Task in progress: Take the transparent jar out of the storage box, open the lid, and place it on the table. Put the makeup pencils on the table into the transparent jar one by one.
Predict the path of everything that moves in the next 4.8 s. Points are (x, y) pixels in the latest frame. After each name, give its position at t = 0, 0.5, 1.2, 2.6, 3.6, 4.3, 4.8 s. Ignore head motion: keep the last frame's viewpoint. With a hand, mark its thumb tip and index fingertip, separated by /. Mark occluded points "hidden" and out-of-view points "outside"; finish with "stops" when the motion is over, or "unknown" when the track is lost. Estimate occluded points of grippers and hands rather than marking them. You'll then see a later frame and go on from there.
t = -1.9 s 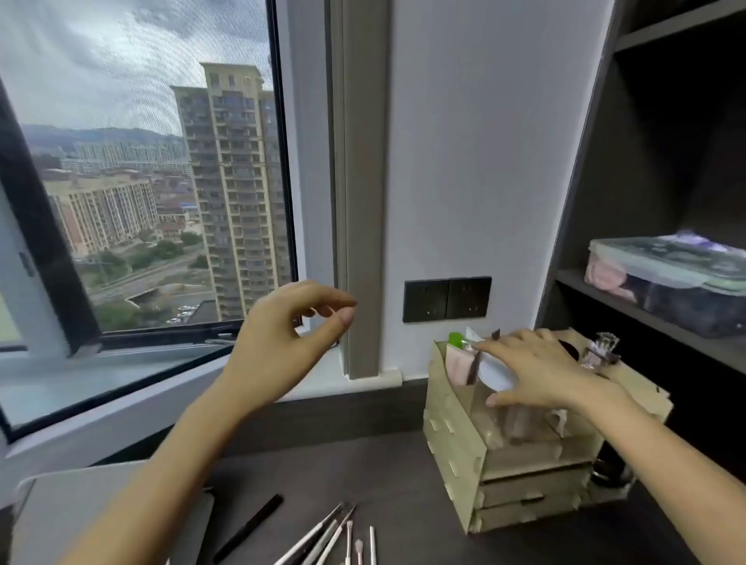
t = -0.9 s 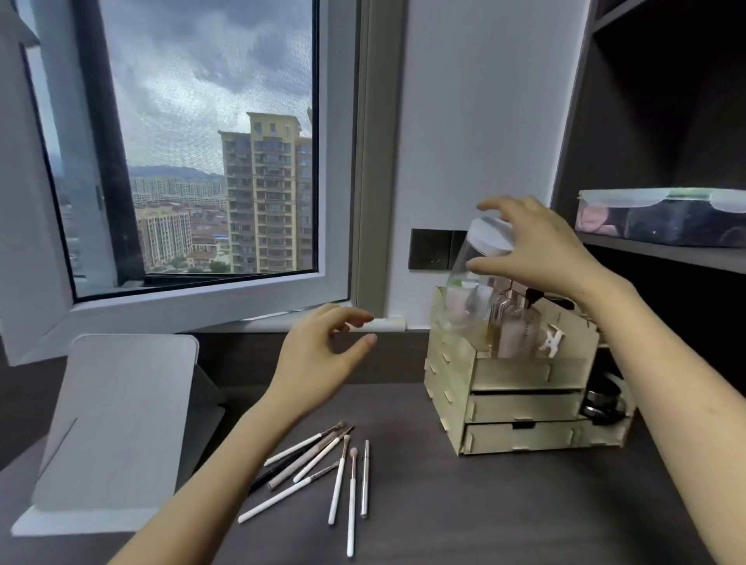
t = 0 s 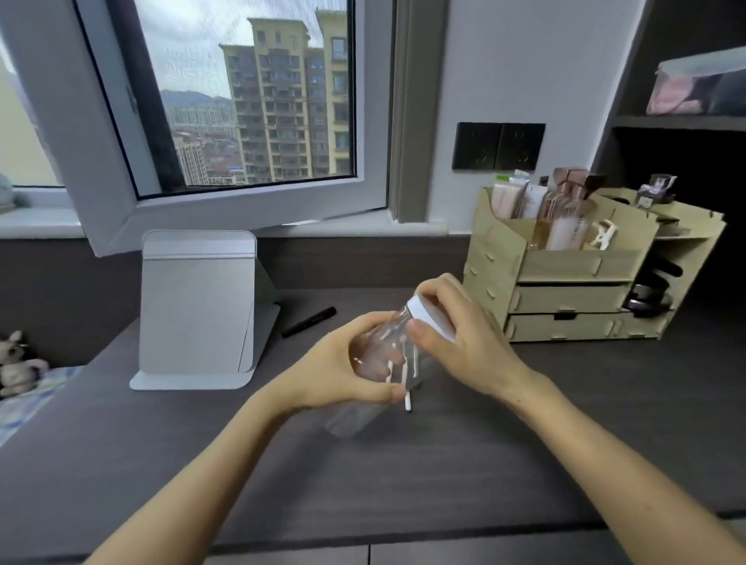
transparent plastic jar: (373, 375) (370, 359) (343, 343) (340, 339) (321, 336) (317, 338) (313, 335)
round white jar lid: (431, 317) (425, 342) (455, 363) (413, 325) stops
white makeup brush with pink bristles: (388, 371) (388, 371) (388, 371) (377, 324) (325, 370) (311, 371) (316, 367)
white makeup brush: (406, 384) (406, 384) (406, 384) (406, 384) (406, 339) (332, 362) (308, 364)
left hand: (406, 389)/(406, 318) (388, 391)/(397, 318) (367, 359)/(342, 314) (361, 367)/(335, 306) (323, 358)/(315, 307) (317, 357)/(312, 306) (312, 352)/(305, 305)
right hand: (405, 315)/(411, 305) (419, 362)/(399, 302) (455, 380)/(457, 354) (367, 291)/(367, 272) (398, 328)/(396, 340) (344, 340)/(346, 342) (395, 337)/(387, 334)

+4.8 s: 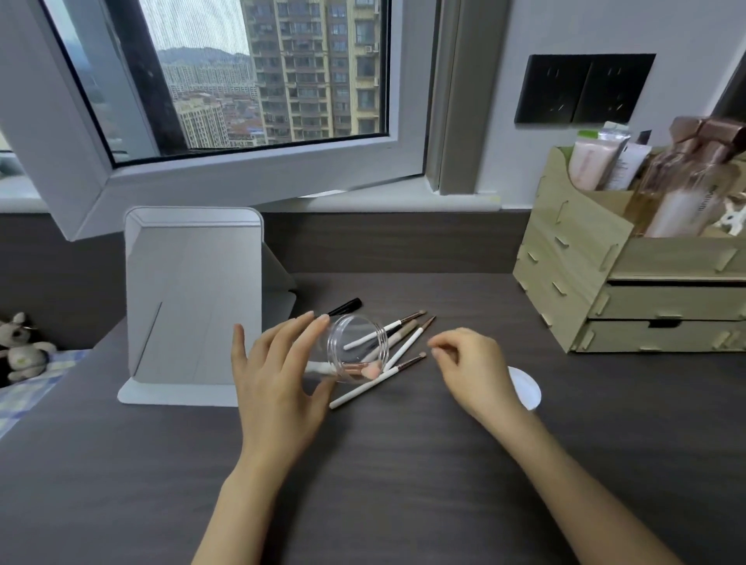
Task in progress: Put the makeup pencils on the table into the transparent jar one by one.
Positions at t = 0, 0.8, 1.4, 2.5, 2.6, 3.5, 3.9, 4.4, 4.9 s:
transparent plastic jar: (335, 350) (327, 346) (333, 351) (318, 341) (321, 340) (327, 356) (318, 346) (320, 343) (333, 351)
white makeup brush with pink bristles: (338, 370) (332, 368) (339, 371) (325, 361) (325, 361) (327, 368) (328, 370) (335, 366) hidden
white makeup brush: (407, 345) (411, 337) (363, 356) hidden hidden hidden hidden hidden hidden
white makeup brush: (375, 382) (375, 382) (375, 382) (380, 378) (407, 348) (321, 371) hidden hidden hidden
white makeup brush: (382, 331) (382, 331) (382, 331) (382, 331) (382, 331) (382, 331) (384, 329) (396, 304) (372, 329)
left hand: (333, 371)/(324, 311) (329, 372)/(316, 310) (334, 381)/(326, 314) (320, 366)/(306, 305) (322, 365)/(307, 305) (336, 366)/(321, 318) (323, 371)/(304, 313) (332, 363)/(303, 310) (339, 373)/(319, 317)
right hand: (438, 348)/(427, 343) (452, 321)/(450, 324) (411, 355)/(380, 343) (425, 356)/(430, 362) (446, 338)/(447, 344) (350, 362)/(352, 363) (427, 307)/(413, 301) (443, 289)/(442, 295) (432, 317)/(423, 308)

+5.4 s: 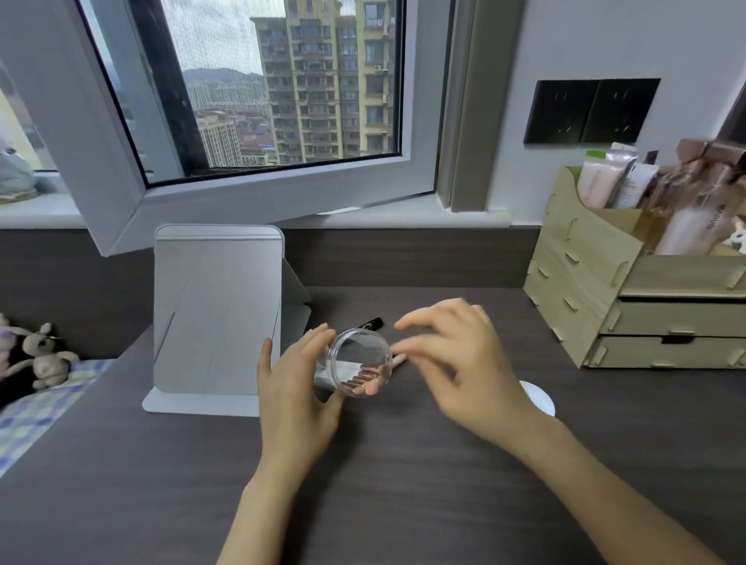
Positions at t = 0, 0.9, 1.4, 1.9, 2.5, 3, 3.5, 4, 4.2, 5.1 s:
transparent plastic jar: (346, 361) (332, 352) (343, 358) (338, 358) (335, 353) (345, 358) (341, 354) (347, 363) stops
pale pink makeup pencil: (399, 360) (395, 361) (392, 352) (354, 374) (350, 360) hidden hidden hidden hidden hidden
thick black makeup pen: (368, 326) (368, 326) (368, 326) (381, 367) (391, 402) (385, 427) (430, 356) (374, 348) (356, 360) (345, 373)
thin black makeup pencil: (384, 357) (384, 357) hidden hidden (407, 424) (402, 428) (402, 428) (402, 428) (402, 428) (419, 417)
left hand: (347, 387)/(334, 328) (345, 375)/(314, 329) (350, 384)/(331, 326) (346, 382)/(331, 326) (345, 374)/(316, 327) (351, 382)/(326, 329) (350, 376)/(324, 328) (362, 386)/(337, 330) stops
right hand: (415, 344)/(395, 348) (434, 355)/(429, 362) (428, 351)/(413, 340) (344, 386)/(355, 370) (434, 409)/(431, 393) (415, 431)/(412, 415) (448, 366)/(446, 364) (373, 361)/(399, 356) (365, 354)/(379, 362) (459, 416)/(465, 413)

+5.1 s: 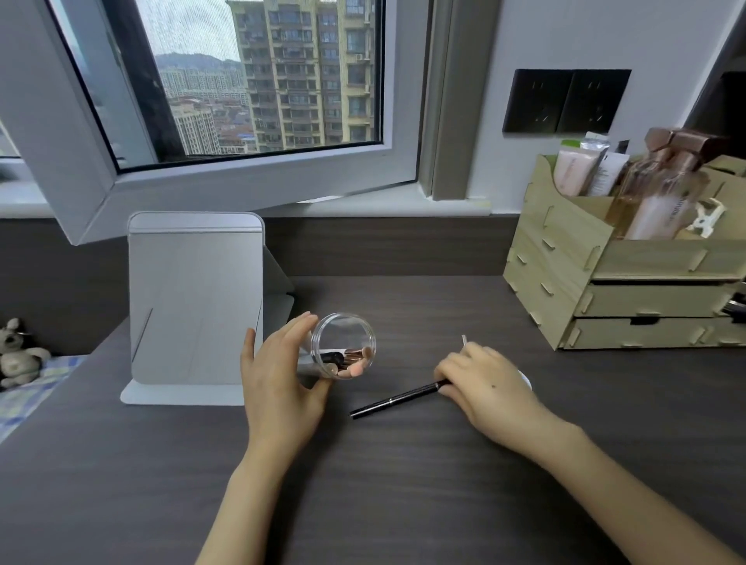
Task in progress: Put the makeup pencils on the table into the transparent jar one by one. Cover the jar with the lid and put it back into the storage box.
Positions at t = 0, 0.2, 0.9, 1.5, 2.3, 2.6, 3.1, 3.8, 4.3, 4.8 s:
transparent plastic jar: (332, 347) (332, 347) (341, 357) (344, 352) (347, 357) (350, 358) (361, 360) (368, 359) (388, 353) (392, 347)
round white jar lid: (523, 382) (523, 382) (523, 382) (523, 382) (523, 382) (523, 382) (513, 376) (416, 355) (444, 342) (456, 340)
thick black makeup pen: (329, 359) (330, 358) (338, 368) (348, 358) (358, 363) (364, 361) (371, 362) (370, 365) (388, 356) (392, 354)
thin black makeup pencil: (402, 398) (461, 326) (351, 358) (357, 351) hidden hidden hidden hidden hidden hidden
slim silver makeup pencil: (464, 341) (464, 341) (464, 341) (454, 368) (369, 354) (368, 351) hidden hidden hidden hidden
left hand: (335, 375)/(319, 316) (334, 375)/(320, 315) (336, 385)/(335, 323) (343, 382)/(330, 320) (342, 385)/(340, 324) (345, 380)/(344, 323) (349, 381)/(348, 326) (367, 388)/(371, 322) (387, 378)/(392, 306) (398, 377)/(393, 305)
right hand: (441, 398)/(447, 395) (510, 336)/(497, 334) (359, 345)/(371, 367) (488, 389)/(486, 399) (380, 348)/(395, 354) (392, 339)/(385, 348) (494, 389)/(516, 338) (404, 375)/(403, 315) (414, 308)/(413, 281) (424, 352)/(410, 275)

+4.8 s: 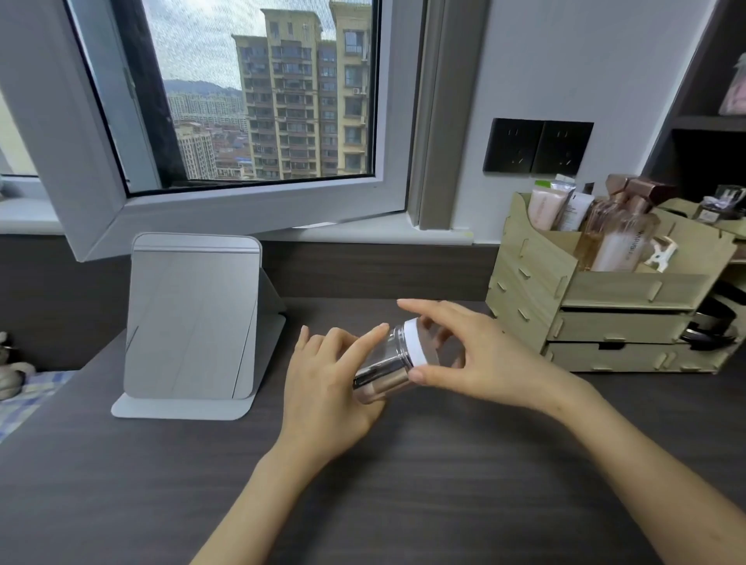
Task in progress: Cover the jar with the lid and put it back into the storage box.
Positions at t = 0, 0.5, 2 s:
transparent plastic jar: (377, 363) (383, 365) (620, 177)
round white jar lid: (421, 348) (422, 351) (659, 99)
left hand: (382, 393)/(378, 325) (387, 398)/(387, 326) (492, 222)/(462, 195)
right hand: (404, 367)/(394, 298) (408, 356)/(399, 298) (628, 103)/(645, 89)

